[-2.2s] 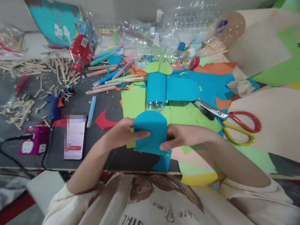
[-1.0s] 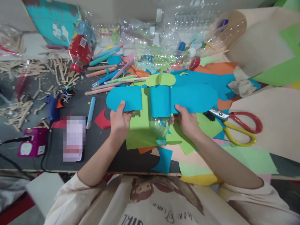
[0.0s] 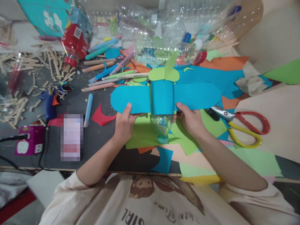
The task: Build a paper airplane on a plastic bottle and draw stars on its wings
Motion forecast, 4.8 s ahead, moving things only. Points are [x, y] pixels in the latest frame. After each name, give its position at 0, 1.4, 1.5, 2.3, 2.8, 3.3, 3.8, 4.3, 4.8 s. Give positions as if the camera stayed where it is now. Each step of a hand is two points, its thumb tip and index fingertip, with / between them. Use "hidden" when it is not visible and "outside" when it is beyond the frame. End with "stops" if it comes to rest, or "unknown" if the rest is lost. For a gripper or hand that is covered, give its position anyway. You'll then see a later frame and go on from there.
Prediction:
plastic bottle airplane with blue and green paper: [163, 103] [163, 103] [163, 103] [163, 103] [163, 103] [157, 107] stops
right hand: [176, 103]/[175, 111] [175, 103]/[174, 111] [174, 103]/[174, 111] [175, 103]/[173, 115] [174, 103]/[173, 116] [169, 107]/[170, 122] [166, 112]/[172, 125] [165, 111]/[171, 125] [166, 110]/[171, 123]

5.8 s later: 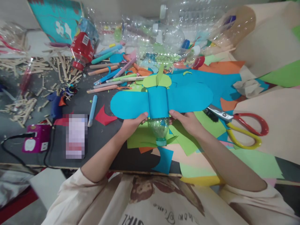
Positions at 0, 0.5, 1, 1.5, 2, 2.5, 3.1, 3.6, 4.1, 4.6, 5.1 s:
blue rounded paper wing: [130, 104] [131, 105] [129, 105] [129, 104] [132, 100] [132, 101] [138, 101] [135, 100] [139, 107] [153, 113] [154, 98]
plastic bottle airplane with blue and green paper: [158, 108] [159, 107] [157, 107] [157, 108] [160, 103] [158, 103] [159, 103] [158, 103] [164, 98] [159, 89] [157, 83]
left hand: [149, 113]/[143, 122] [149, 112]/[144, 121] [147, 107]/[141, 119] [147, 107]/[142, 119] [147, 105]/[141, 109] unknown
right hand: [166, 111]/[170, 123] [166, 111]/[170, 123] [165, 112]/[168, 124] [165, 112]/[168, 124] [169, 107]/[171, 120] [185, 106]/[181, 89] [168, 115]/[163, 97] [154, 130]/[164, 103] [168, 117]/[181, 90] [173, 96]/[169, 81] [175, 114]/[172, 106]

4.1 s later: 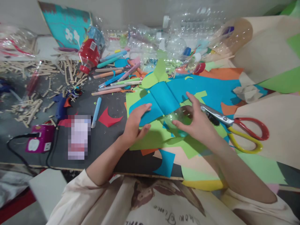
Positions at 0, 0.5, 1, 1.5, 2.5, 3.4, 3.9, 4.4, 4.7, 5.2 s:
blue rounded paper wing: [143, 109] [155, 116] [156, 105] stops
plastic bottle airplane with blue and green paper: [166, 101] [161, 93] [160, 87] stops
light green paper sheet: [191, 137] [191, 137] [191, 137] [192, 127] [161, 134] [160, 132] [161, 131] [161, 140] [163, 130] [162, 121]
left hand: [150, 127]/[151, 104] [137, 109]/[143, 103] [141, 108]/[144, 99] [144, 111]/[149, 105] [146, 112]/[150, 110] [148, 113]/[149, 108] [146, 113]/[146, 108] [153, 124]/[153, 120] [143, 115]/[144, 115] [138, 107]/[138, 106]
right hand: [170, 120]/[182, 94] [174, 99]/[171, 85] [177, 117]/[174, 110] [173, 135]/[175, 123] [169, 130]/[165, 114] [183, 112]/[181, 113] [186, 114]/[191, 123] [173, 128]/[174, 133] [181, 125]/[189, 127] [184, 119]/[182, 111]

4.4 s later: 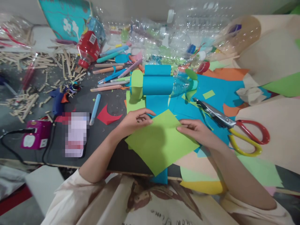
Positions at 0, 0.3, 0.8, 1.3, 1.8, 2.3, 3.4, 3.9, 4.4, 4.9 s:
light green paper sheet: [162, 141] [164, 130] [163, 121] [176, 138] [169, 136] [164, 135] [163, 133] [163, 133] [163, 132] [165, 137]
left hand: [153, 123]/[153, 119] [144, 114]/[144, 113] [138, 105]/[139, 104] [154, 128]/[152, 132] [170, 149]/[175, 142] [165, 148]/[174, 135] [162, 137]/[164, 120] [163, 137]/[163, 119] [164, 138]/[162, 117] [168, 148]/[164, 124]
right hand: [174, 128]/[175, 133] [183, 125]/[190, 128] [185, 119]/[183, 111] [188, 117]/[183, 115] [173, 112]/[167, 113] [171, 115]/[163, 115] [165, 129]/[158, 120] [165, 129]/[161, 119] [163, 130]/[162, 117] [166, 138]/[166, 119]

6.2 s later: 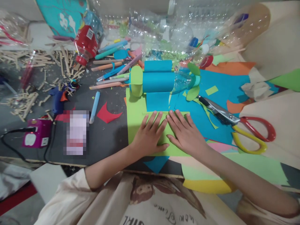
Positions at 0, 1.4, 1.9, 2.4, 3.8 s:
left hand: [169, 144]/[166, 119] [169, 141]/[166, 120] [166, 140]/[166, 120] [167, 140]/[166, 121] [149, 131]/[148, 115]
right hand: [166, 135]/[169, 116] [167, 133]/[168, 114] [163, 130]/[165, 112] [163, 130]/[163, 112] [179, 125]/[175, 114]

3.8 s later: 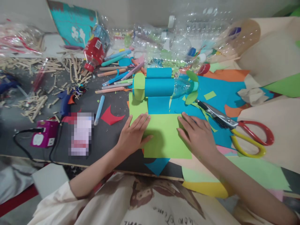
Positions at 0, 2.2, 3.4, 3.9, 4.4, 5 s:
light green paper sheet: [167, 136] [157, 62] [169, 70] [169, 72] [168, 77] [169, 82]
scissors with red and yellow handles: [235, 125] [208, 153] hidden hidden [187, 140] [191, 147]
left hand: [150, 133]/[149, 118] [152, 107]/[147, 102] [160, 113]/[151, 113] [160, 113]/[154, 110] [161, 115]/[154, 107] [156, 108]/[148, 111]
right hand: [179, 128]/[176, 117] [209, 163]/[193, 151] unknown

